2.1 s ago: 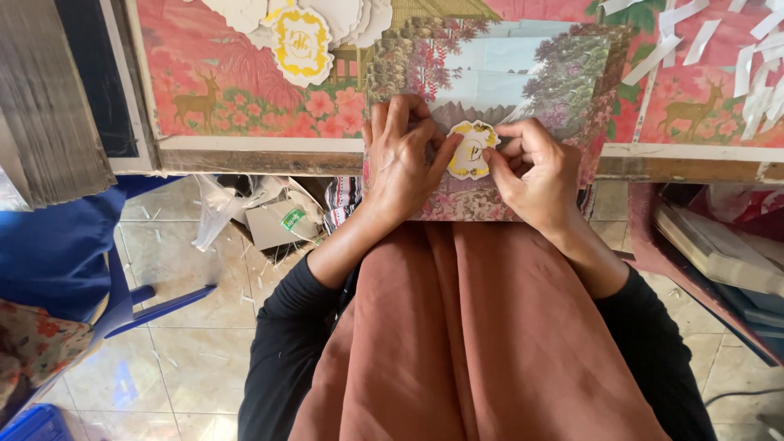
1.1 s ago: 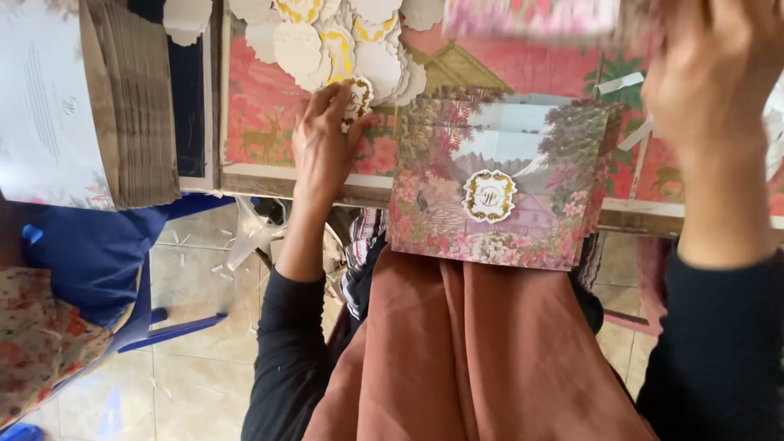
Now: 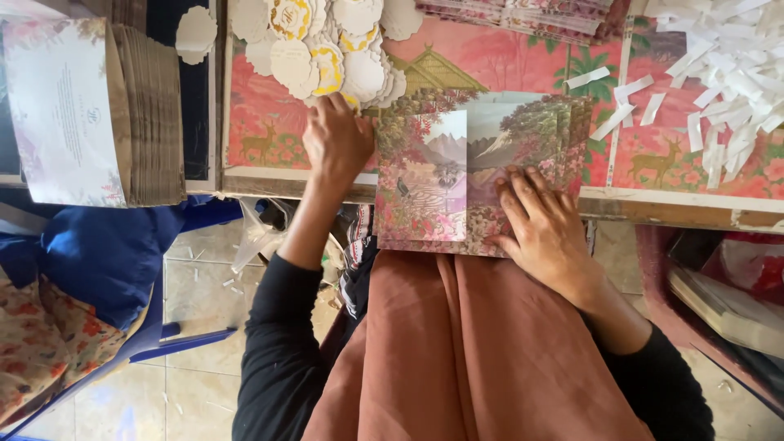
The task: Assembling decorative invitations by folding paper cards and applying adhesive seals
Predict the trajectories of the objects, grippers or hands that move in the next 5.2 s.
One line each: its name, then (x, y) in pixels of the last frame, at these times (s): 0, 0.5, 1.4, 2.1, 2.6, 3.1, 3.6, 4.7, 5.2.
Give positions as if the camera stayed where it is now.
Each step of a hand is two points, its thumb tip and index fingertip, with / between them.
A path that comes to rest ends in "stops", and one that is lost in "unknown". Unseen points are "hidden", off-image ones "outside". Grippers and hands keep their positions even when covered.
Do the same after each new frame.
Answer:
white and gold monogram seal: (345, 105) (340, 116) (481, 168) (567, 123) (507, 167) (504, 165) (500, 145) (464, 180) (474, 172)
white adhesive backing strip: hidden hidden hidden (590, 110) (555, 129) (520, 148) hidden hidden hidden
left hand: (363, 121)/(341, 112) (343, 122)/(340, 109) (479, 186)/(462, 201) (482, 173)/(495, 160) (505, 172)/(495, 177) (491, 177)/(495, 174) (491, 171)/(491, 156) (450, 179)/(431, 191) (466, 253)/(474, 192)
right hand: (490, 238)/(497, 184) (486, 236)/(497, 182) (492, 153)/(495, 141) (593, 126)/(593, 130) (547, 144)/(541, 147) (533, 157)/(531, 156) (500, 171)/(510, 163) (474, 175)/(480, 156) unknown

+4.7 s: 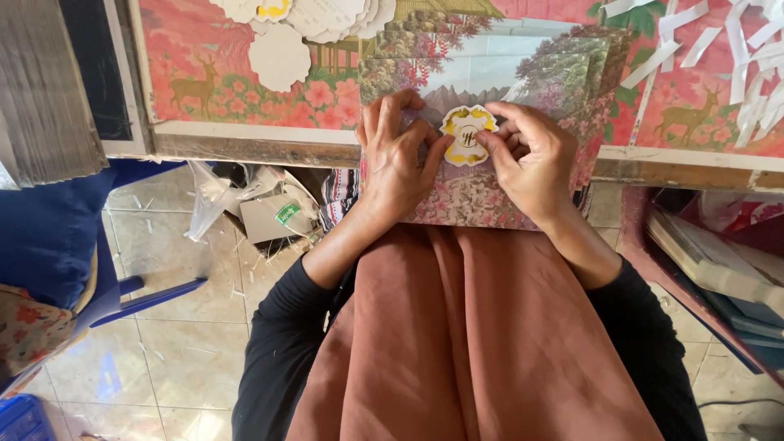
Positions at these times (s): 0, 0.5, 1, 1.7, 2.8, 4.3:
floral gatefold invitation card: (472, 141) (482, 128) (505, 97) hidden hidden hidden
floral gatefold invitation card: hidden hidden hidden (506, 116) (499, 144) (499, 144)
white and gold monogram seal: (467, 136) (478, 124) (510, 89) hidden hidden hidden
white and gold monogram seal: (279, 58) (279, 58) (274, 52) (434, 92) (527, 116) (538, 143)
left hand: (451, 136)/(426, 151) (463, 220)/(479, 151) (313, 62)/(252, 23) (428, 111)/(413, 92) (515, 131)/(498, 153) (503, 167)/(504, 155)

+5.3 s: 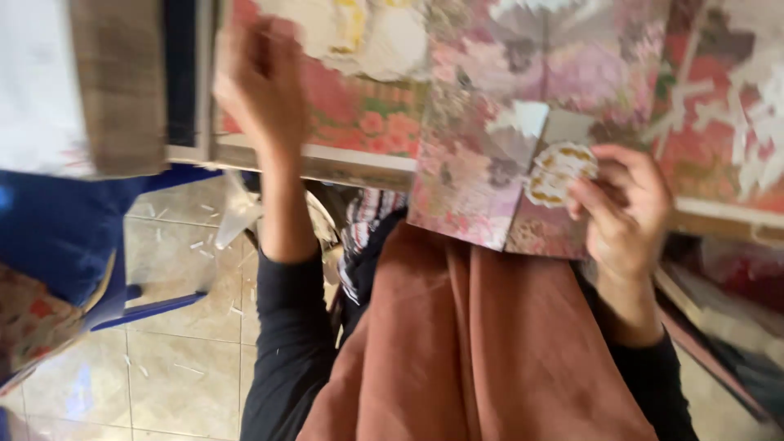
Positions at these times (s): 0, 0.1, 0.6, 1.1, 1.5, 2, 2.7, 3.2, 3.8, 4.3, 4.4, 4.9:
floral gatefold invitation card: (546, 47) (546, 47) (546, 47) (546, 47) (560, 75) (685, 70) (527, 165) stops
white and gold monogram seal: (561, 174) (544, 177) (518, 181) (515, 180) (513, 184) (512, 177) hidden hidden hidden hidden hidden hidden
white and gold monogram seal: hidden hidden hidden hidden hidden hidden (396, 53) (575, 169) (581, 141) (494, 37) (494, 37) (478, 11)
left hand: (292, 40)/(288, 41) (434, 128)/(435, 122) (509, 180)/(485, 184) (507, 183)/(479, 189) (499, 197)/(498, 172) (501, 208)/(506, 171) (397, 68)/(378, 77) (552, 186)/(564, 173) (544, 147)/(547, 141) (500, 150)/(491, 137) (486, 151)/(481, 135) (495, 73)/(476, 16)
right hand: (573, 180)/(595, 157) (557, 182)/(577, 156) (534, 181)/(545, 160) (532, 179)/(543, 162) (613, 104)/(638, 90) outside/(770, 243) (627, 175)/(634, 162) (575, 158)/(582, 141) (711, 127)/(708, 107) (583, 142)/(587, 152) (575, 136)/(579, 127) (533, 147)/(544, 129)

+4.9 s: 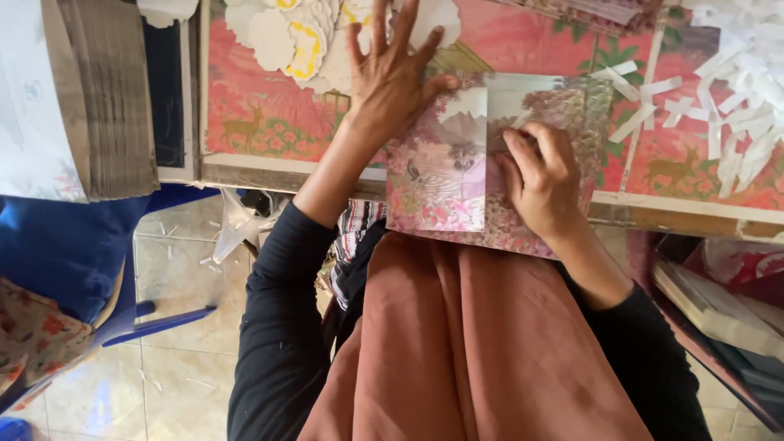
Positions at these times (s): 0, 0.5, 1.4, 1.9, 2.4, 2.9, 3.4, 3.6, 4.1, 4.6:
floral gatefold invitation card: (488, 164) (483, 167) (493, 167) (495, 169) (507, 162) (490, 241) hidden hidden hidden hidden
floral gatefold invitation card: hidden hidden hidden hidden hidden (524, 148) (498, 193) stops
white and gold monogram seal: (434, 22) (549, 145) (494, 163) (492, 163) (501, 160) hidden hidden hidden hidden hidden
white and gold monogram seal: hidden hidden hidden hidden hidden (300, 45) outside (410, 68) (472, 117) (462, 108)
left hand: (460, 79)/(440, 26) (478, 185)/(496, 129) (480, 165)/(460, 172) (480, 165)/(454, 167) (475, 162)/(459, 147) (308, 3)/outside outside/(271, 16) (395, 87)/(389, 97) (469, 130)/(460, 150) (450, 124)/(449, 134)
right hand: (498, 148)/(508, 130) (564, 146)/(560, 151) (508, 155)/(517, 141) (503, 158)/(510, 139) unknown

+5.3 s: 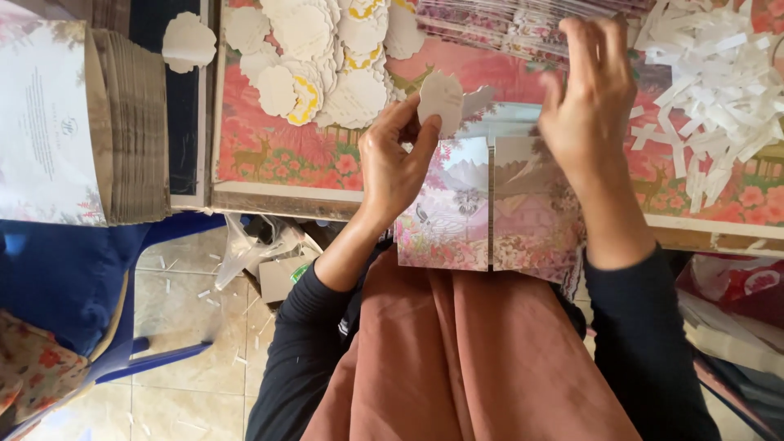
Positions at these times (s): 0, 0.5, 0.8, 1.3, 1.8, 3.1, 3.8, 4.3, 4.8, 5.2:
floral gatefold invitation card: (491, 203) (491, 203) (491, 203) (491, 203) (491, 203) (497, 191) (497, 189) (498, 188) (498, 188) hidden
floral gatefold invitation card: hidden hidden hidden hidden hidden hidden hidden hidden (549, 34) (502, 186)
white and gold monogram seal: (440, 105) (465, 109) (527, 87) (497, 140) (492, 172) (504, 191) (496, 190) (496, 189) (496, 189) hidden
white and gold monogram seal: hidden hidden (502, 132) (502, 132) (502, 132) (502, 132) (502, 132) (502, 132) (506, 134) (427, 61)
left hand: (435, 121)/(427, 129) (470, 153)/(451, 69) (425, 104)/(425, 85) (470, 161)/(467, 138) (494, 186)/(483, 194) (483, 184)/(475, 185) (480, 187)/(465, 193) (483, 190)/(462, 171) (500, 168)/(500, 116) (414, 64)/(416, 87)
right hand: (541, 76)/(550, 44) (483, 116)/(482, 114) (532, 98)/(538, 107) (495, 179)/(506, 149) (509, 162)/(517, 152) (512, 189)/(507, 191) (500, 185)/(517, 171) (532, 138)/(558, 125) (616, 57)/(607, 32) (510, 255)/(522, 211)

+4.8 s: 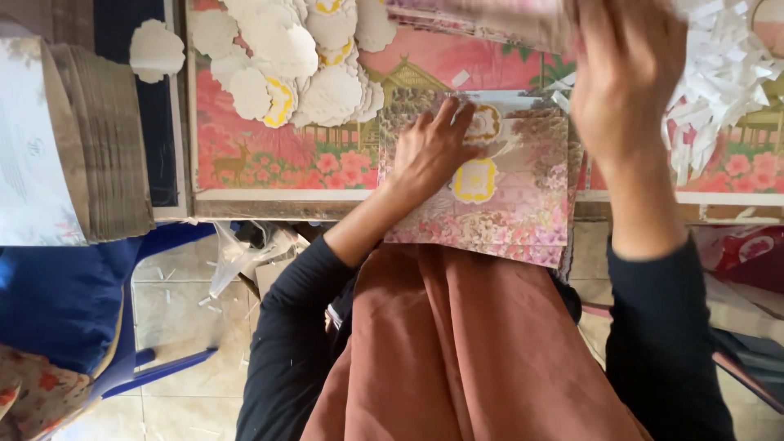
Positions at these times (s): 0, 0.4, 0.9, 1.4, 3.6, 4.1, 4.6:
floral gatefold invitation card: (502, 22) (477, 177) (471, 184) (471, 184) (471, 184) hidden hidden
white and gold monogram seal: (478, 124) (387, 58) (484, 145) (492, 142) (475, 173) hidden hidden
left hand: (478, 158)/(473, 106) (377, 60)/(382, 84) (477, 172)/(482, 161) (474, 165)/(473, 172) (273, 73)/(286, 5) (259, 72)/(290, 33) (295, 67)/(287, 64)
right hand: (571, 41)/(562, 16) (490, 246)/(498, 200) (495, 145)/(502, 126) (557, 113)/(556, 111) unknown

